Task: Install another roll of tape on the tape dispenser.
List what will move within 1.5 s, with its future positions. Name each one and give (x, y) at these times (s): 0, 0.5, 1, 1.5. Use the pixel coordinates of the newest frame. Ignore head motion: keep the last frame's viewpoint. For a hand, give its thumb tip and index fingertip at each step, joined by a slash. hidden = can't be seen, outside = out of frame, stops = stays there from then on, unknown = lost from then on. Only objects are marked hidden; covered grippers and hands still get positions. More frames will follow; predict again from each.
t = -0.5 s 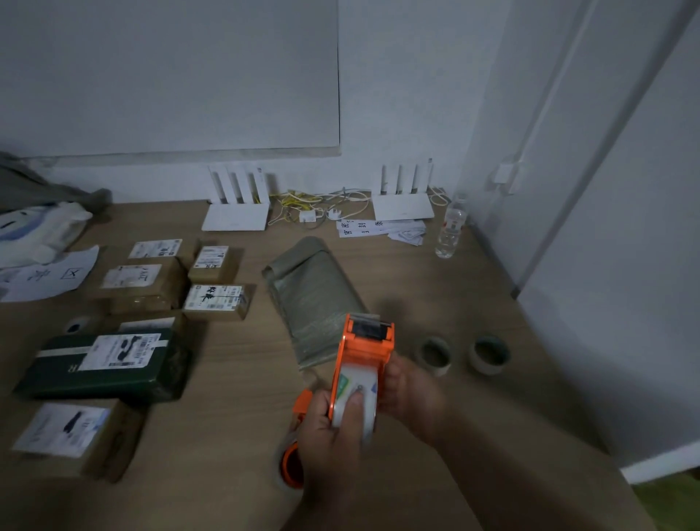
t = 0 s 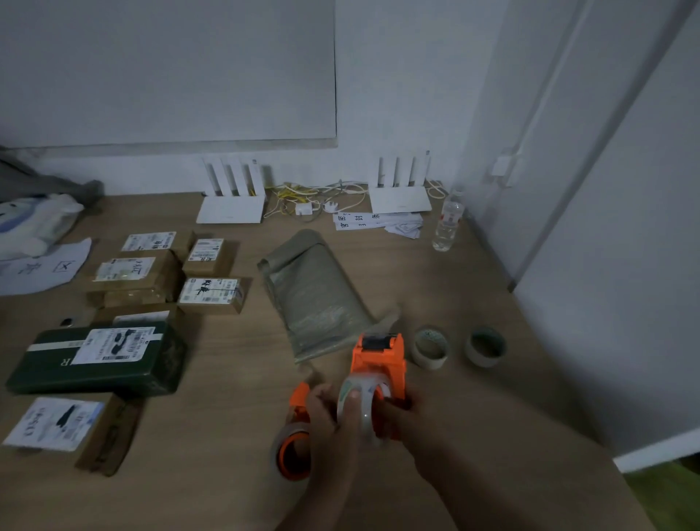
orange tape dispenser with tape roll: (373, 386) (392, 409) (388, 426) (390, 427)
left hand: (353, 390)/(340, 387) (389, 429)/(372, 426) (380, 450)/(372, 453) (380, 453)/(359, 425)
right hand: (373, 400)/(374, 400) (404, 429)/(408, 414) (401, 442)/(408, 430) (399, 445)/(413, 432)

